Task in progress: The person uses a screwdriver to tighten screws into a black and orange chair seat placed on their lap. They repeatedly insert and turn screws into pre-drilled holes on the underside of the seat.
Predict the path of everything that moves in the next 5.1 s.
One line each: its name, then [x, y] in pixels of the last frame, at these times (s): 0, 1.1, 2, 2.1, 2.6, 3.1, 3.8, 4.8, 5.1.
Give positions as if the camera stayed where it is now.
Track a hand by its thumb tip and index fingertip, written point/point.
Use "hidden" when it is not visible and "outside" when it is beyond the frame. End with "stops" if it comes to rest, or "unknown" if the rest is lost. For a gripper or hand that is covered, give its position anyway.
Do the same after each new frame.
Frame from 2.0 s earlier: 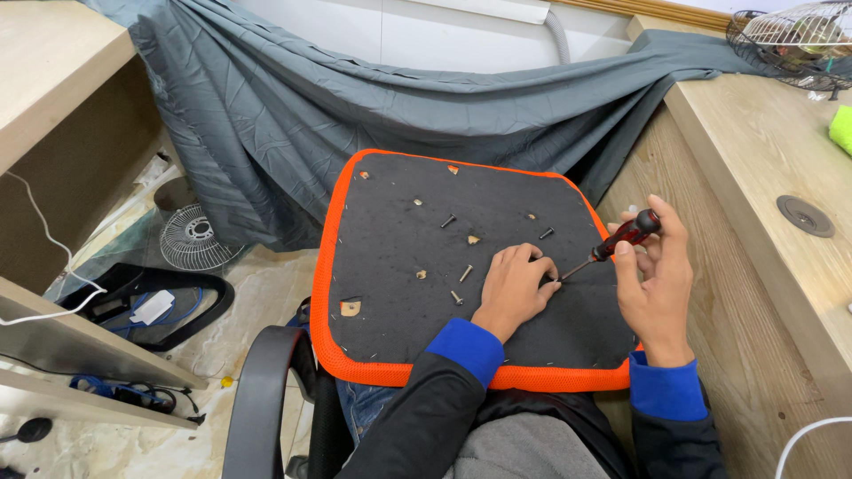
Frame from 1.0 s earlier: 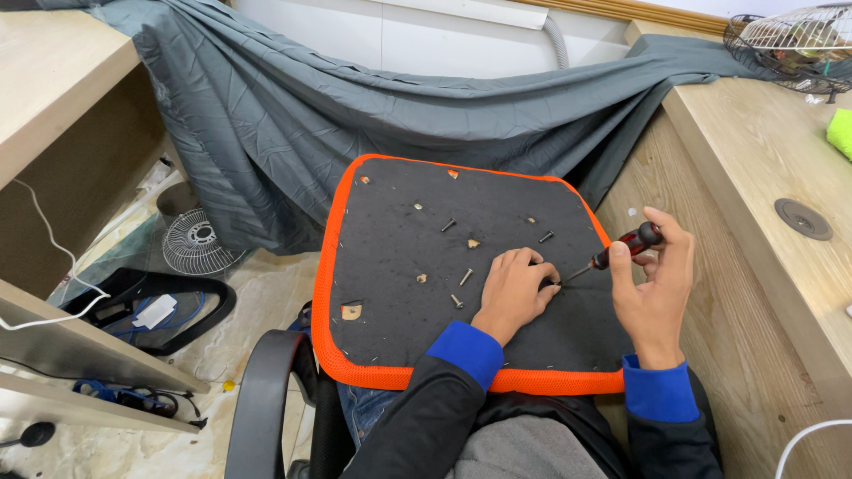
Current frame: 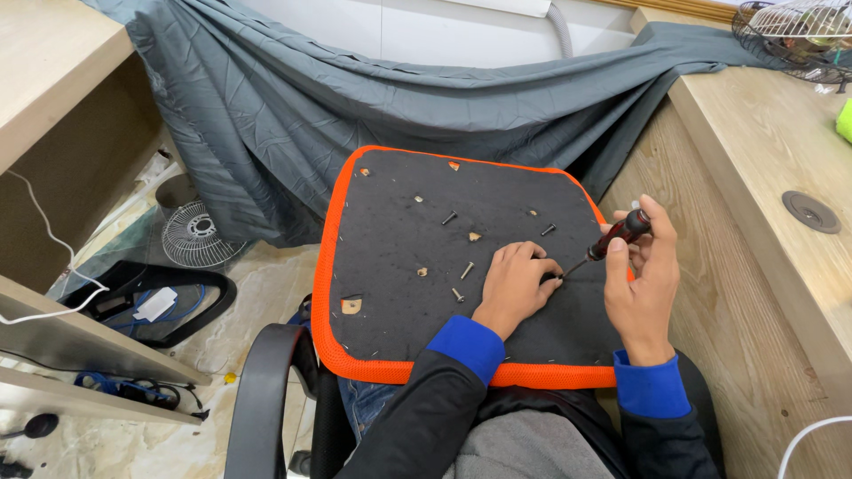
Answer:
left hand: [557, 283]/[558, 273] [573, 295]/[554, 258] [573, 296]/[558, 263] [573, 297]/[548, 254] [571, 303]/[544, 248] stops
right hand: [616, 244]/[643, 205] [621, 239]/[655, 196] [626, 243]/[652, 200] [622, 242]/[655, 200] [629, 236]/[667, 196] [629, 242]/[658, 199] [625, 244]/[663, 199] [613, 241]/[655, 206] [613, 244]/[652, 203]

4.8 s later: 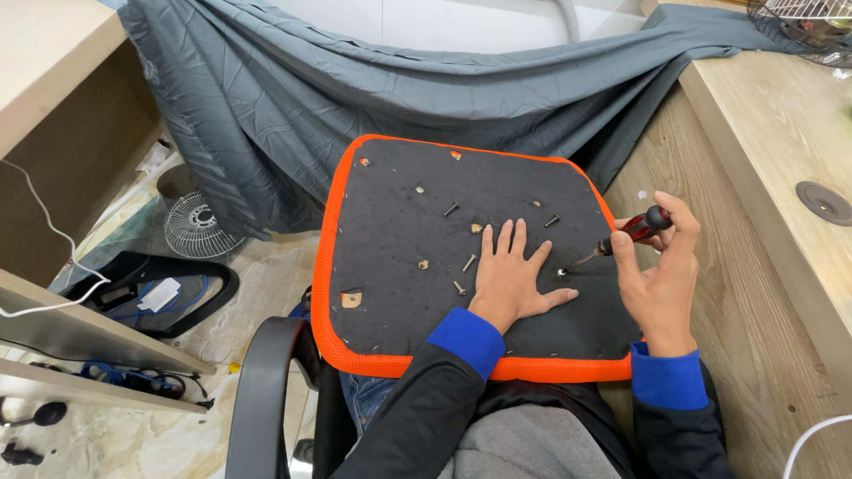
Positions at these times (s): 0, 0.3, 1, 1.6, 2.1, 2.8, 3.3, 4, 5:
right hand: [618, 233]/[663, 197] [618, 237]/[660, 194] [632, 235]/[667, 191] [630, 228]/[677, 193] [641, 228]/[675, 194] [626, 230]/[673, 194] [634, 231]/[667, 192] [638, 225]/[677, 191] [616, 234]/[654, 194]

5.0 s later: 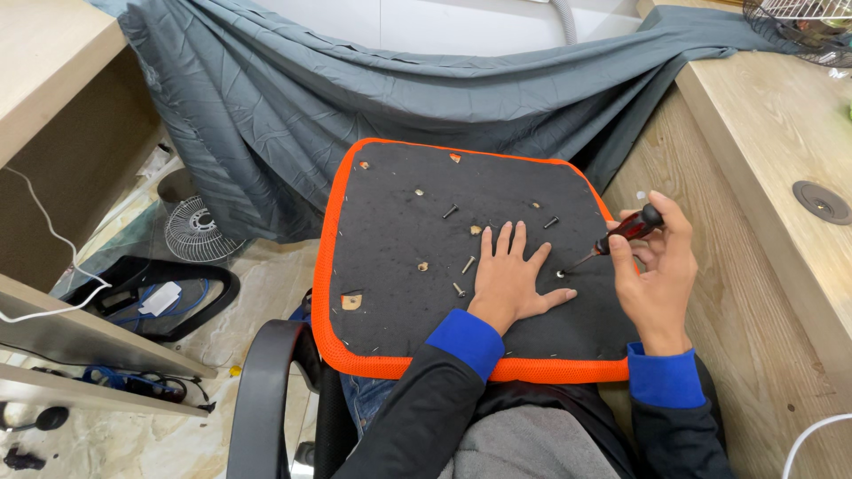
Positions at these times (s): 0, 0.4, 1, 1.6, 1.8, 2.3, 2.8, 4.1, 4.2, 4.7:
right hand: [615, 235]/[654, 195] [621, 233]/[661, 188] [626, 231]/[669, 191] [619, 236]/[659, 192] [626, 230]/[669, 195] stops

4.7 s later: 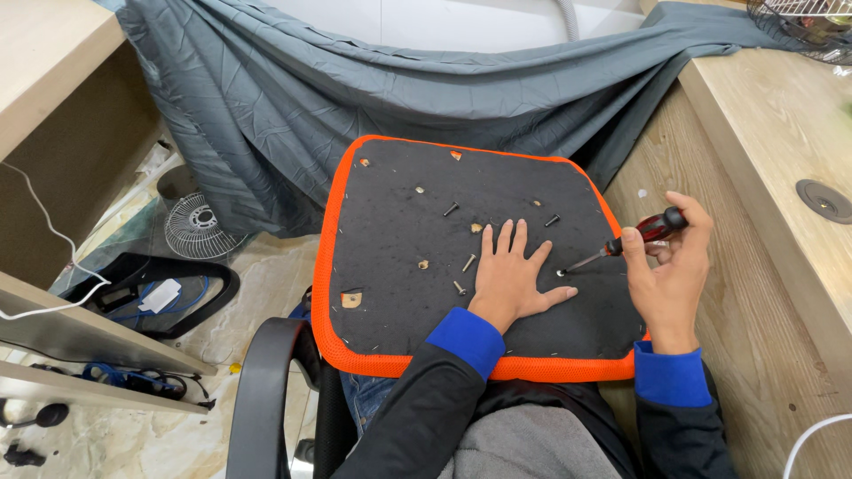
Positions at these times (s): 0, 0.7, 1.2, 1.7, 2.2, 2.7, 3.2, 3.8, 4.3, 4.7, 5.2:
right hand: [630, 230]/[675, 195] [622, 237]/[664, 193] [617, 234]/[668, 196] [628, 230]/[672, 187] [632, 234]/[668, 186] [615, 236]/[654, 193] [610, 234]/[655, 194] [631, 228]/[669, 187] [636, 241]/[670, 198] [631, 239]/[673, 194] [616, 240]/[660, 197]

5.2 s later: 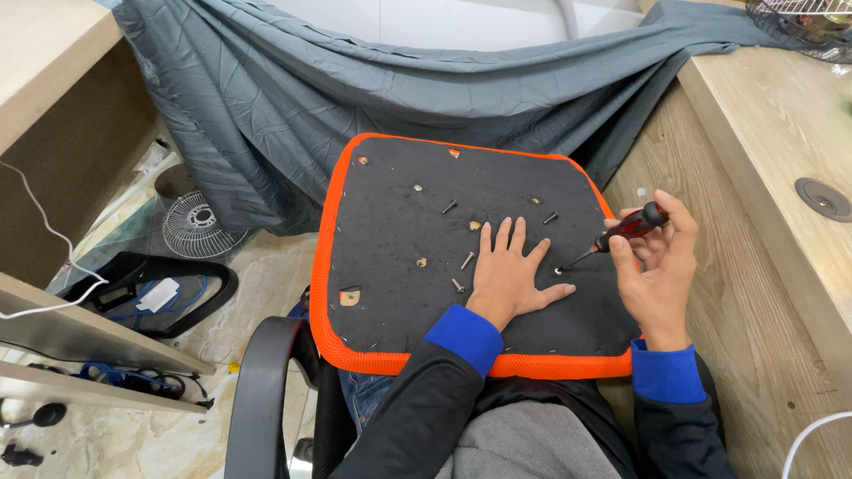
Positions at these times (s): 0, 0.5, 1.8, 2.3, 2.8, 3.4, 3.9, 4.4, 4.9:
right hand: [615, 237]/[659, 195] [620, 234]/[666, 198] [623, 232]/[663, 195] [618, 238]/[663, 190] [620, 237]/[661, 191] [619, 229]/[664, 192] [629, 234]/[671, 190] [622, 231]/[665, 193] [632, 227]/[672, 189]

